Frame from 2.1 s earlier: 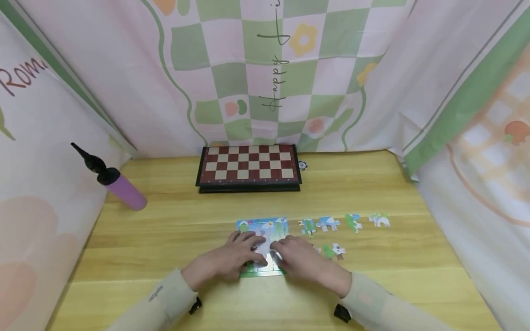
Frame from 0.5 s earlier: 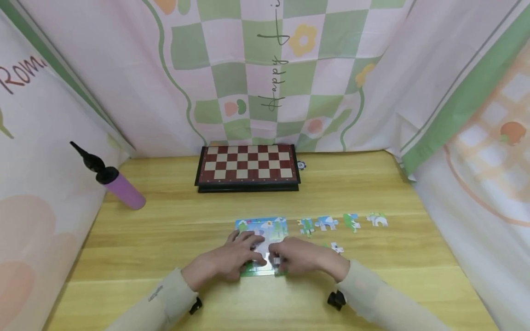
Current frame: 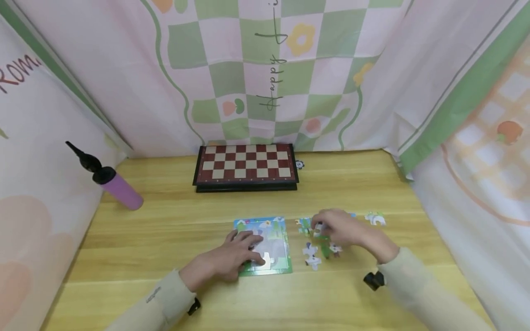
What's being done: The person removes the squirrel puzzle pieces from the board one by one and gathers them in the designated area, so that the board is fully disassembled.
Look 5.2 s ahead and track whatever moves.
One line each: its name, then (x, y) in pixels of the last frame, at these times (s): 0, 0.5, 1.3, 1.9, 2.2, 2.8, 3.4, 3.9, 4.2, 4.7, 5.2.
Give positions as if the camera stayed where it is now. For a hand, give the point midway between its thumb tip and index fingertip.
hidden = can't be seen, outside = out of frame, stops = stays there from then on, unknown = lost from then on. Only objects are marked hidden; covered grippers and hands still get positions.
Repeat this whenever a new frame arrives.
gray and green puzzle piece: (320, 231) (354, 235) (359, 249) stops
gray puzzle piece: (264, 263) (264, 263) (264, 263) (264, 263) (264, 263) (264, 263) (259, 261) (257, 261) (257, 260) (259, 258) (300, 241)
left hand: (263, 266) (263, 265) (262, 265) (263, 264) (265, 253) (260, 249) stops
right hand: (328, 231) (364, 234) (362, 244) (363, 246) (354, 237) (285, 254) (271, 257) (269, 259) (266, 258) (270, 260) (311, 241)

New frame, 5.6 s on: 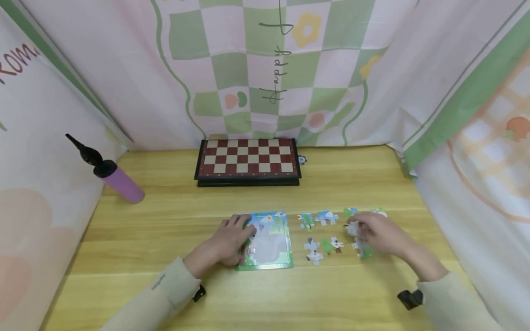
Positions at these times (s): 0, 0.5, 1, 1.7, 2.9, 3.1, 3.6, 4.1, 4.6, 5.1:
gray puzzle piece: (353, 229) (386, 250) (380, 250) stops
right hand: (362, 228) (396, 251) (389, 250) (391, 250) (305, 225) (278, 231) (258, 244) (252, 246) (252, 245) (253, 251)

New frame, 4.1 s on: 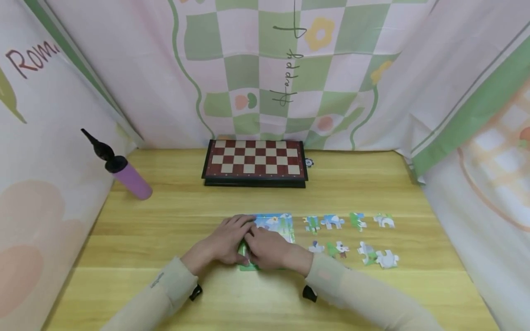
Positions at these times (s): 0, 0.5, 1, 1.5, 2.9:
green puzzle piece with red-brown patch: (251, 256) (251, 256) (251, 255) (273, 247) (320, 292)
right hand: (257, 247) (257, 245) (258, 252) (281, 245) (328, 283)

